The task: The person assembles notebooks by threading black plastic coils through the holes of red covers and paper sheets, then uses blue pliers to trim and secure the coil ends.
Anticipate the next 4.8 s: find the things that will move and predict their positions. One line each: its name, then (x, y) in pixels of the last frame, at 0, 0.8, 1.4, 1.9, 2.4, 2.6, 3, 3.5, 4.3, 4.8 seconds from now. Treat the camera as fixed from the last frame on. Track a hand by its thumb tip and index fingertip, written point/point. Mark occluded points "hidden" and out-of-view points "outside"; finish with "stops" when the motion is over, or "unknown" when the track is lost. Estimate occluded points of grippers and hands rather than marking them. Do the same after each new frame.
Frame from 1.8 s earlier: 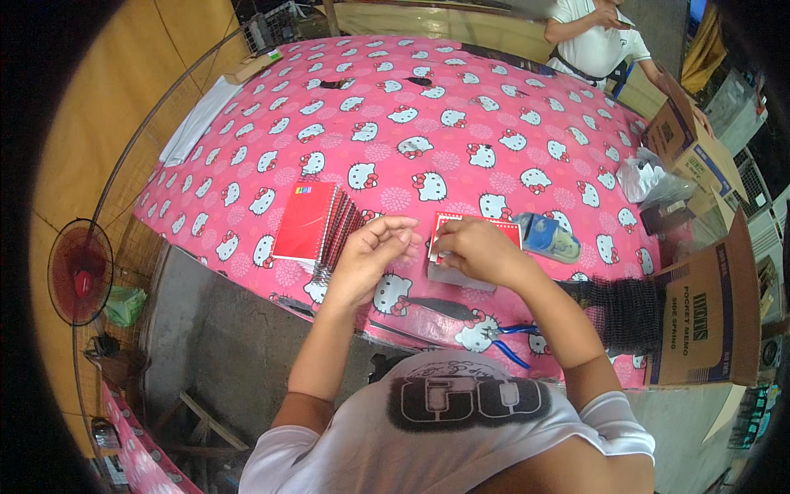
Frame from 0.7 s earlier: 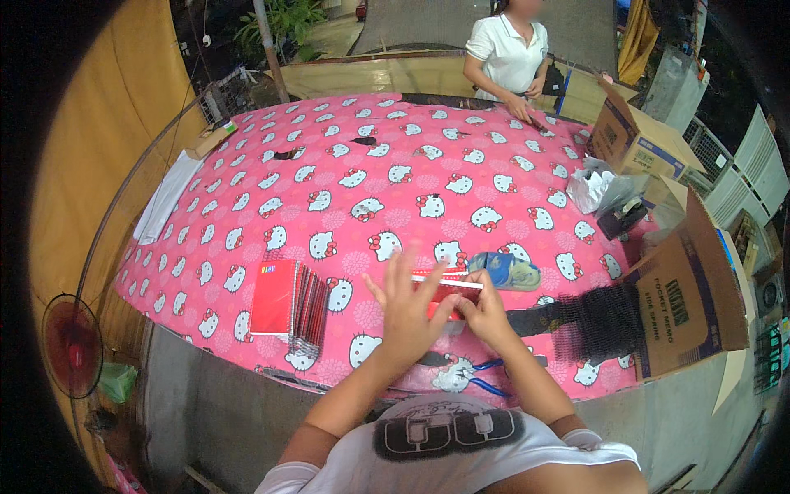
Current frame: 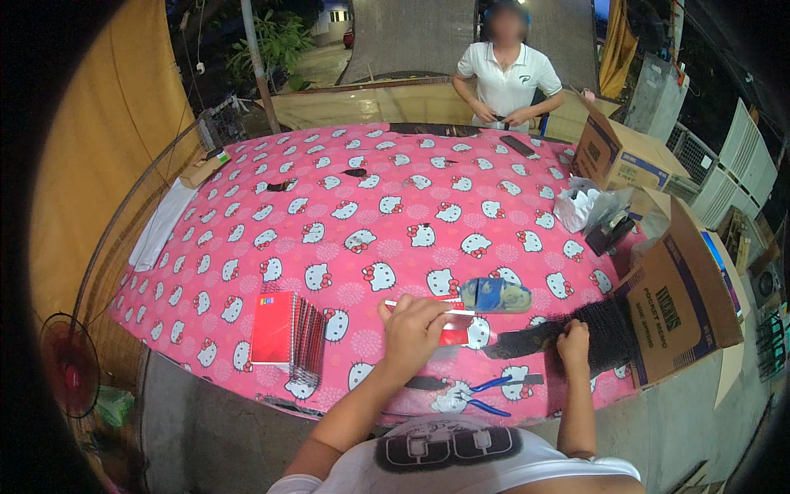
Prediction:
blue slipper: (495, 295) (495, 295) (495, 295) (495, 295) (495, 295) (495, 295) (495, 294) (520, 255) (453, 275) (436, 271)
black plastic coil: (562, 331) (500, 306) (478, 312) (475, 311) (471, 312) (472, 312) (482, 319) (476, 316) (443, 310) (435, 318)
left hand: (448, 315)/(446, 310) (450, 316)/(446, 308) (454, 314)/(452, 305) (453, 314)/(449, 304) (445, 317)/(446, 305) (446, 319)/(448, 307) (450, 324)/(451, 311) (447, 323)/(438, 304) (405, 310)/(401, 297) (399, 307)/(395, 289)
right hand: (563, 329)/(568, 326) (479, 299)/(481, 293) (472, 316)/(473, 310) (467, 316)/(473, 301) (465, 314)/(470, 305) (466, 312)/(471, 306) (512, 298)/(520, 291) (511, 273)/(513, 250) (483, 278)/(474, 261) (461, 290)/(454, 268)

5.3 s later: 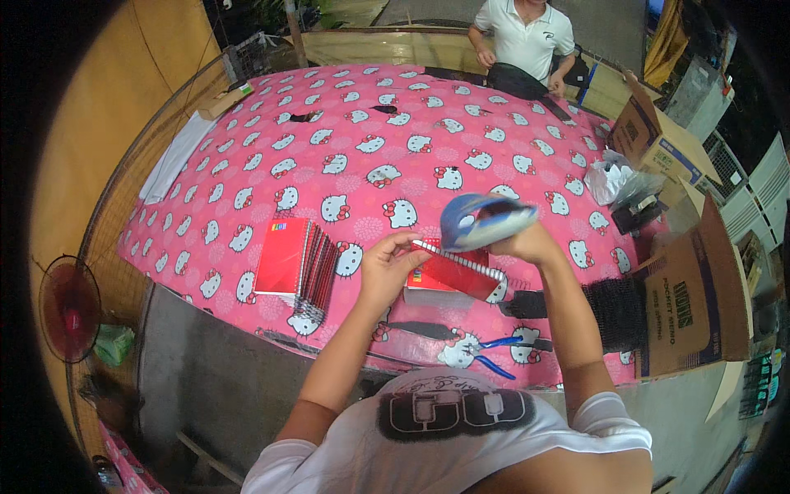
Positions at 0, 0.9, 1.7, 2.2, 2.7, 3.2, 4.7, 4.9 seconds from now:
red-covered notebook: (456, 272) (442, 249) (441, 248) (441, 246) (384, 244) (283, 251) stops
red-covered notebook: (434, 279) (434, 279) (434, 279) (434, 279) (434, 279) (434, 279) (457, 252) (453, 255)
blue slipper: (486, 222) (528, 262) stops
blue-handled pliers: (488, 352) (490, 347) (469, 302) (473, 298) (466, 319) (490, 348) stops
black plastic coil: (459, 259) (462, 254) (457, 246) (455, 244) (361, 224) (304, 253) stops
left hand: (424, 253)/(418, 231) (453, 284)/(449, 276) (442, 274)/(442, 265) (435, 274)/(437, 264) (337, 252)/(319, 261) (251, 267)/(244, 261) (435, 255)/(429, 216) (436, 260)/(430, 226)
right hand: (483, 242)/(482, 219) (489, 360)/(494, 335) (464, 317)/(465, 293) (467, 312)/(476, 283) (464, 331)/(462, 308) (518, 284)/(526, 272) (464, 261)/(479, 246) (461, 261)/(475, 246)

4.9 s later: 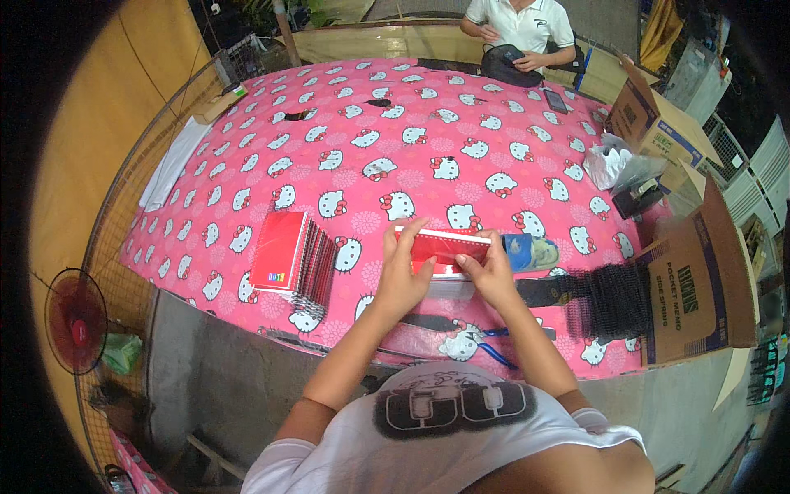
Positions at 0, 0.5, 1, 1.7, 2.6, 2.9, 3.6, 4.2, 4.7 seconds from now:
blue slipper: (530, 252) (530, 252) (530, 252) (530, 252) (530, 252) (530, 252) (519, 226) (527, 206) (482, 204)
black plastic coil: hidden hidden (582, 295) (507, 251) (496, 249) (489, 248) (498, 247) (508, 249) (487, 242)
left hand: (431, 254)/(424, 220) (469, 247)/(466, 238) (467, 246)/(465, 236) (465, 248)/(464, 239) (467, 250)/(466, 241) (470, 251)/(472, 242) (474, 255)/(463, 237) (459, 242)/(451, 212) (426, 234)/(420, 211)
right hand: (457, 254)/(471, 239) (568, 286)/(581, 288) (582, 282)/(589, 283) (496, 254)/(491, 245) (482, 245)/(488, 231) (483, 250)/(492, 246) (529, 244)/(539, 224) (513, 231)/(506, 206) (499, 224)/(493, 195)

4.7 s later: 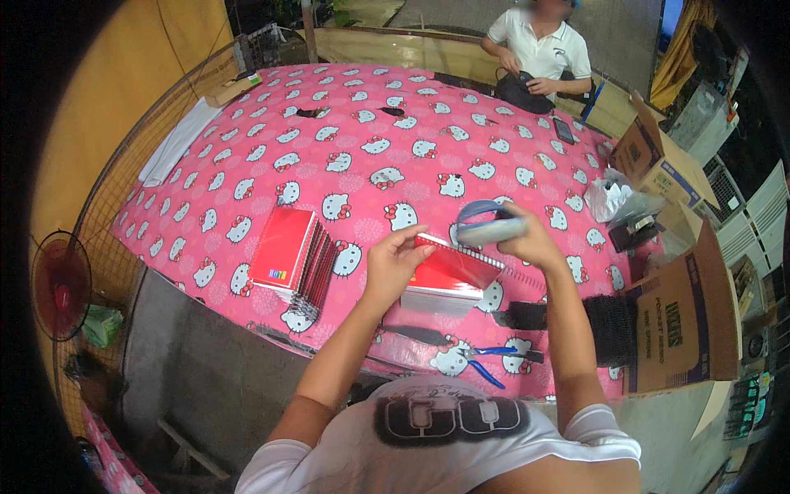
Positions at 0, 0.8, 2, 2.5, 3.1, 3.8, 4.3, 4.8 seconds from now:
red-covered notebook: (458, 264) (458, 266) (442, 256) (431, 250) (278, 251) stops
red-covered notebook: (438, 279) (438, 279) (438, 279) (438, 279) (438, 279) (452, 262) (449, 263) (458, 265)
blue slipper: (489, 225) (478, 227) (519, 268) stops
blue-handled pliers: (481, 358) (481, 358) (469, 314) (462, 329) (474, 352) stops
black plastic coil: (489, 262) (471, 257) (458, 257) (433, 246) (300, 252) stops
left hand: (429, 247)/(425, 225) (430, 249)/(424, 225) (441, 283)/(440, 273) (409, 261)/(403, 253) (305, 204)/(310, 183) (382, 266)/(387, 249) (381, 262)/(385, 255) (425, 259)/(435, 238)
right hand: (500, 245)/(497, 217) (490, 242)/(485, 217) (465, 328)/(474, 300) (460, 338)/(457, 327) (412, 292)/(403, 276) (418, 286)/(404, 276) (422, 278)/(409, 265) (479, 263)/(496, 240)

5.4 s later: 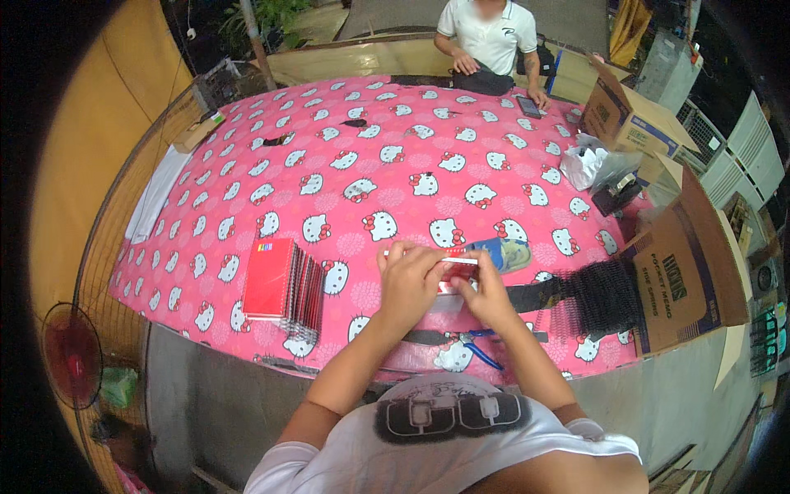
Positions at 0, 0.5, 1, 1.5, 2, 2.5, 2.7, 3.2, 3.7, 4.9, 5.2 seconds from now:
red-covered notebook: (442, 266) (431, 272) (434, 272) (443, 266) (434, 244) (427, 245) stops
left hand: (445, 268)/(442, 257) (441, 275)/(439, 266) (443, 272)/(442, 265) (448, 265)/(448, 255) (448, 253)/(442, 238) (515, 278)/(525, 259) (512, 276)/(518, 256) (489, 264)/(495, 253) (501, 270)/(507, 263) (497, 363)/(500, 356) (486, 367)/(492, 360)
right hand: (454, 280)/(464, 256) (646, 407)/(647, 408) (567, 413)/(562, 416) (564, 413)/(570, 413) (582, 315)/(577, 281) (541, 304)/(519, 273) (534, 305)/(514, 268) (516, 299)/(490, 259) (508, 326)/(497, 276) (544, 395)/(545, 397) (539, 376)/(541, 378)

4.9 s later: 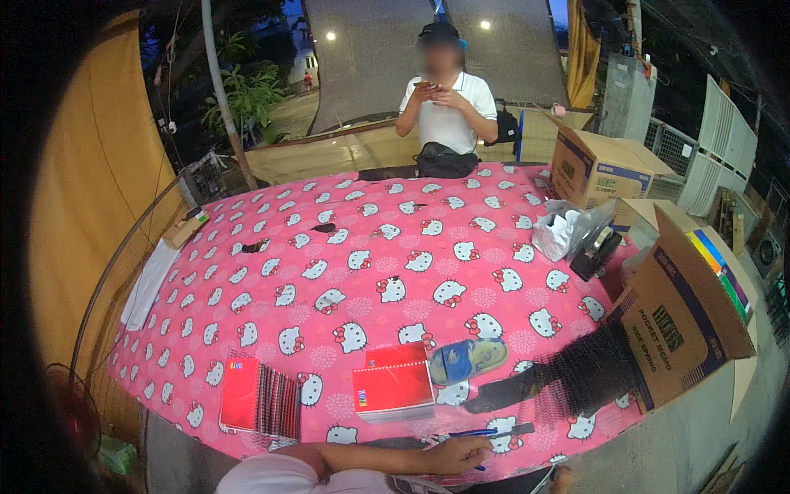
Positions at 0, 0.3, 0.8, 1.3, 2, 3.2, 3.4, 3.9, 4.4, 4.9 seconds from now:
left hand: (484, 457)/(489, 449) (474, 461)/(481, 453) (468, 464)/(472, 458) (466, 467)/(470, 463) (469, 467)/(472, 461) (480, 408)/(496, 391) (444, 401)/(453, 366) (356, 397)/(379, 371) (350, 382)/(370, 377) (363, 391)/(396, 389)
right hand: (556, 467)/(558, 467) (547, 451)/(550, 451) (544, 445)/(548, 446) (545, 445)/(550, 446) (547, 446)/(552, 446) (485, 436)/(515, 383) (455, 432)/(451, 384) (413, 426)/(392, 391) (415, 428)/(386, 399) (438, 424)/(394, 404)

